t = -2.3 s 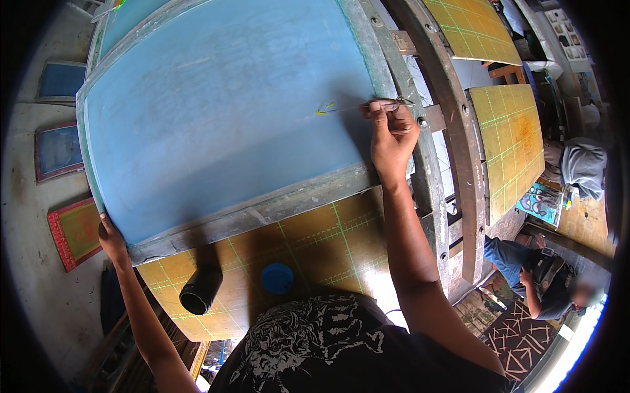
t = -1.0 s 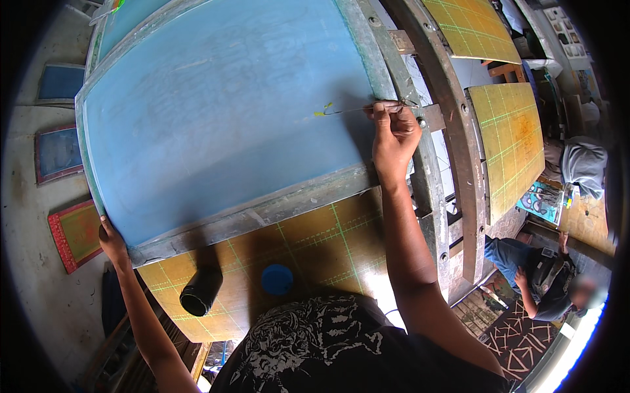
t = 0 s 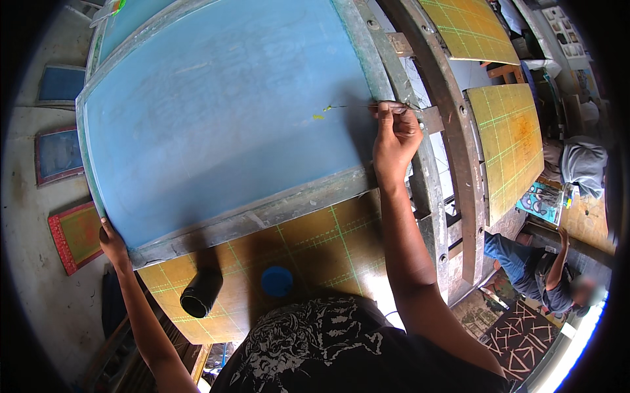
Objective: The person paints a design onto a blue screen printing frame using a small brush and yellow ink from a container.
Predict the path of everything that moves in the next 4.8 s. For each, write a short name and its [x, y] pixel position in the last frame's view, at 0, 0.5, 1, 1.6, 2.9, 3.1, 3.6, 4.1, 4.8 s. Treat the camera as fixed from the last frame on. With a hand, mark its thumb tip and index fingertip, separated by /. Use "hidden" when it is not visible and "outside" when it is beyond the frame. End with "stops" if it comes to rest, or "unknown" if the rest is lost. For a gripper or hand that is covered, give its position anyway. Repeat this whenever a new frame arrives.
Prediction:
blue screen printing frame: [228, 121] [229, 120] [228, 115] [223, 109] [216, 102] stops
thin metal brush tool with ring handle: [383, 106] [400, 109] [402, 117] [392, 124] [391, 129] stops
left hand: [102, 218]/[112, 220] [101, 219]/[110, 220] [95, 219]/[103, 217] [93, 218]/[98, 215] [90, 225]/[92, 220] stops
right hand: [383, 105]/[379, 107] [409, 110]/[403, 110] [410, 116]/[404, 116] [392, 121]/[387, 123] [386, 128]/[381, 130] [385, 129]/[379, 132] [382, 130]/[376, 134] stops

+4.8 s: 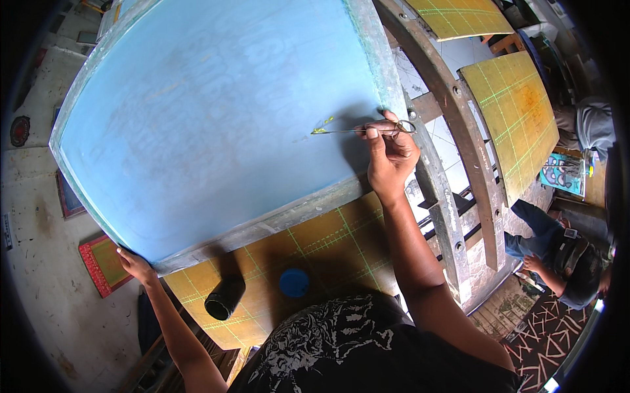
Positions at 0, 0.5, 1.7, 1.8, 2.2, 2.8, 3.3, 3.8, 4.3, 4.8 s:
blue screen printing frame: [222, 121] [222, 120] [222, 121] [222, 121] [222, 122] [220, 115] [216, 101] [201, 93] [181, 98] [172, 103]
thin metal brush tool with ring handle: [376, 128] [377, 128] [376, 128] [375, 128] [374, 129] [433, 113] [424, 100] [419, 100] [419, 109] [412, 112]
left hand: [119, 249]/[121, 243] [118, 249]/[121, 243] [118, 249]/[121, 243] [118, 249]/[121, 243] [118, 249]/[124, 241] [119, 249]/[123, 242] [107, 241]/[111, 235] [78, 252]/[83, 243] [76, 270]/[79, 257] [78, 288]/[80, 274]
right hand: [368, 129]/[364, 132] [369, 128]/[366, 134] [368, 129]/[364, 133] [367, 129]/[364, 133] [368, 128]/[364, 132] [448, 115]/[439, 114] [432, 99]/[427, 98] [430, 99]/[425, 97] [427, 108]/[420, 105] [418, 108]/[411, 106]

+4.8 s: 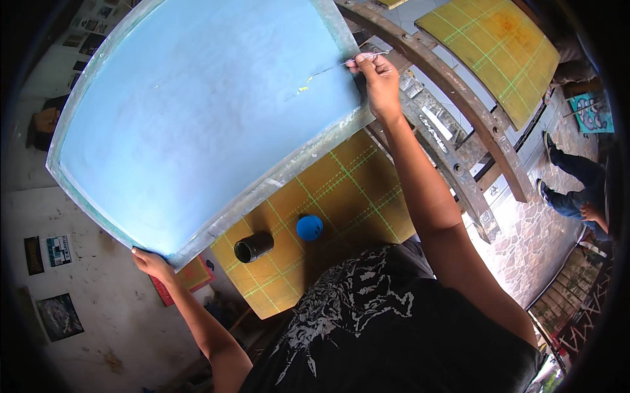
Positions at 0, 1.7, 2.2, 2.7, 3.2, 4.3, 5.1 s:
left hand: [133, 249]/[137, 243] [136, 248]/[140, 243] [137, 247]/[141, 242] [138, 247]/[142, 242] [140, 247]/[146, 242] [142, 242]/[146, 237] [143, 242]/[149, 236]
right hand: [359, 57]/[354, 58] [358, 60]/[352, 60] [356, 61]/[350, 62] [355, 62]/[350, 63] [357, 62]/[351, 63] [353, 60]/[347, 60] [354, 72]/[348, 72]

